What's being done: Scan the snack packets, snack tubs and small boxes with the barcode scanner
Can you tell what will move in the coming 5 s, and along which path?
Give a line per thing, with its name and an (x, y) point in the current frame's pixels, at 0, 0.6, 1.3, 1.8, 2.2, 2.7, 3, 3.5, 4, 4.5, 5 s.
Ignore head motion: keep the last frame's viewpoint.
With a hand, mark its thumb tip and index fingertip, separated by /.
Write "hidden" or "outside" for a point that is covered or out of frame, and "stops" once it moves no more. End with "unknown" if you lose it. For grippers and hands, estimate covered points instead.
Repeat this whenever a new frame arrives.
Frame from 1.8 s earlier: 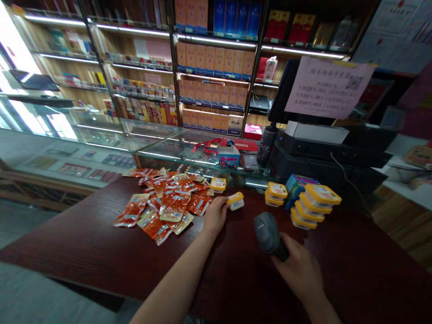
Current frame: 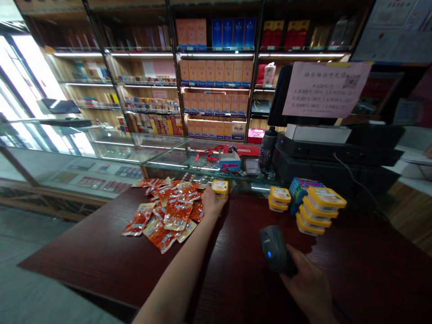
black barcode scanner: (276, 249) (278, 246) (278, 245) (273, 247) (275, 250) (280, 262) (296, 272) (295, 271) (296, 269) (296, 264) (294, 263)
yellow-lidded snack tub: (280, 195) (280, 195) (279, 192) (245, 208) (242, 209) (242, 208) (242, 211) (223, 177) (220, 179) stops
right hand: (284, 263)/(283, 247) (286, 261)/(284, 244) (288, 260)/(286, 242) (283, 262)/(278, 244) (271, 266)/(271, 254) (289, 281)/(281, 263) (312, 289)/(301, 266) (309, 287)/(302, 266) (308, 284)/(303, 267) (311, 280)/(303, 263) (311, 280)/(303, 261)

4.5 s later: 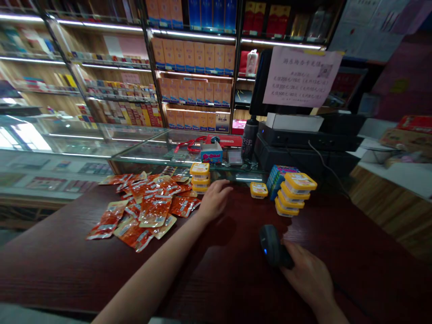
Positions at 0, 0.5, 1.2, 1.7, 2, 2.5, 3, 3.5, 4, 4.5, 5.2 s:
black barcode scanner: (273, 247) (272, 246) (272, 247) (257, 243) (257, 242) (268, 250) (270, 252) (270, 252) (271, 245) (281, 241) (281, 242)
yellow-lidded snack tub: (259, 190) (259, 189) (229, 203) (222, 204) (223, 205) (221, 205) (201, 160) stops
yellow-lidded snack tub: (300, 183) (300, 183) (300, 183) (300, 183) (300, 183) (300, 183) (300, 183) (300, 183) (300, 183) (303, 180) (258, 188)
left hand: (225, 196)/(233, 190) (254, 194)/(257, 193) (219, 207)/(222, 203) (213, 211)/(215, 207) (214, 212)/(215, 209) (210, 210)/(215, 204) (189, 167)/(195, 162) (190, 168)/(194, 165) (215, 176)/(221, 168) (291, 190)/(296, 181) (247, 191)/(251, 186)
right hand: (286, 258)/(279, 244) (286, 259)/(279, 243) (287, 259)/(279, 244) (253, 261)/(255, 246) (251, 260)/(253, 248) (280, 264)/(272, 248) (282, 264)/(275, 249) (283, 264)/(276, 249) (285, 259)/(279, 244) (292, 254)/(291, 250) (291, 256)/(289, 246)

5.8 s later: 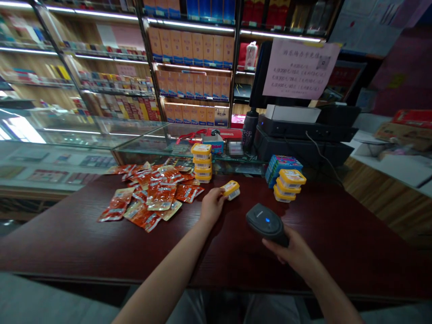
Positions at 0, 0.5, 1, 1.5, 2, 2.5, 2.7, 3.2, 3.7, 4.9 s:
yellow-lidded snack tub: (231, 190) (231, 190) (225, 189) (222, 187) (222, 178) stops
yellow-lidded snack tub: (292, 177) (292, 177) (292, 177) (292, 177) (292, 177) (292, 177) (292, 177) (292, 175) (238, 184) (230, 190)
left hand: (225, 197)/(225, 193) (226, 197)/(226, 193) (216, 197)/(222, 190) (217, 193)/(220, 192) (217, 183)/(220, 184) (236, 181)/(240, 177) (268, 183)/(272, 176) (282, 180)/(286, 178) (231, 189)/(233, 185) (224, 197)/(227, 193)
right hand: (262, 239)/(264, 234) (264, 240)/(265, 231) (281, 235)/(276, 223) (281, 239)/(275, 227) (281, 238)/(275, 226) (281, 234)/(277, 223) (281, 234)/(278, 223) (282, 235)/(278, 224) (281, 237)/(276, 225) (279, 239)/(275, 226)

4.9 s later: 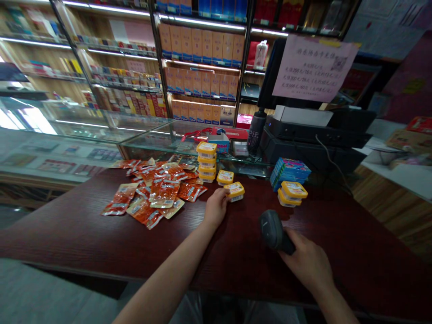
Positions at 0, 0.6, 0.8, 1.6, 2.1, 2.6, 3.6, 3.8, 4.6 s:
yellow-lidded snack tub: (234, 191) (228, 170) stops
yellow-lidded snack tub: (294, 191) (294, 191) (294, 191) (294, 191) (294, 191) (296, 188) (237, 190) (237, 190) (236, 178)
left hand: (228, 198)/(231, 194) (221, 175)/(226, 173) (219, 175)/(223, 174) (225, 180)/(228, 172) (268, 195)/(273, 190) (286, 192)/(288, 190) (229, 196)/(230, 194) (230, 197)/(231, 193) (225, 186)/(229, 182)
right hand: (283, 245)/(279, 232) (282, 245)/(278, 233) (283, 245)/(278, 232) (282, 245)/(278, 232) (285, 245)/(281, 232) (285, 246)/(282, 232) (269, 242)/(268, 226) (268, 243)/(268, 227) (282, 246)/(276, 232)

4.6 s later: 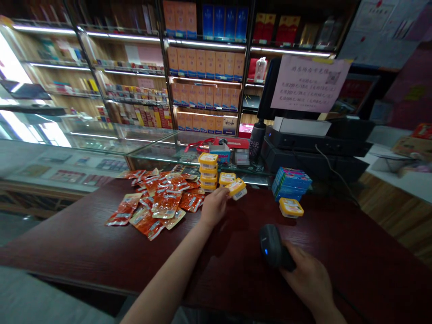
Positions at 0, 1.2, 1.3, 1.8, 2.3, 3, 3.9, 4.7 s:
yellow-lidded snack tub: (237, 188) (229, 171) stops
yellow-lidded snack tub: (291, 208) (291, 208) (291, 208) (291, 208) (283, 205) (240, 200) (241, 202) (230, 162)
left hand: (226, 196)/(230, 192) (224, 176)/(225, 176) (229, 178)/(230, 176) (277, 212)/(285, 206) (275, 211)/(276, 209) (232, 206)/(233, 206) (233, 206)/(235, 206) (223, 168)/(224, 167)

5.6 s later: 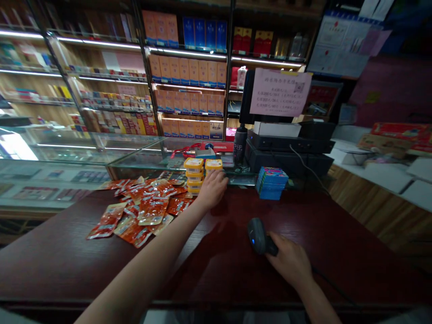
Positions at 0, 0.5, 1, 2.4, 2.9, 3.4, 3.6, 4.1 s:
black barcode scanner: (260, 237) (276, 237) (275, 237) (270, 232) (272, 232) (275, 231) (273, 235) (274, 235)
small blue box: (274, 173) (274, 173) (275, 171) (223, 197) (224, 196) (219, 205) (217, 208) (207, 203)
left hand: (226, 186)/(229, 181) (255, 198)/(258, 190) (272, 179)/(273, 174) (231, 205)/(225, 199) (232, 204)/(227, 199) (218, 206)/(223, 202) (226, 217)/(220, 208) (219, 211)/(214, 204)
right hand: (273, 248)/(266, 235) (286, 249)/(282, 236) (286, 247)/(281, 235) (261, 245)/(269, 248) (268, 245)/(269, 234) (281, 242)/(281, 233) stops

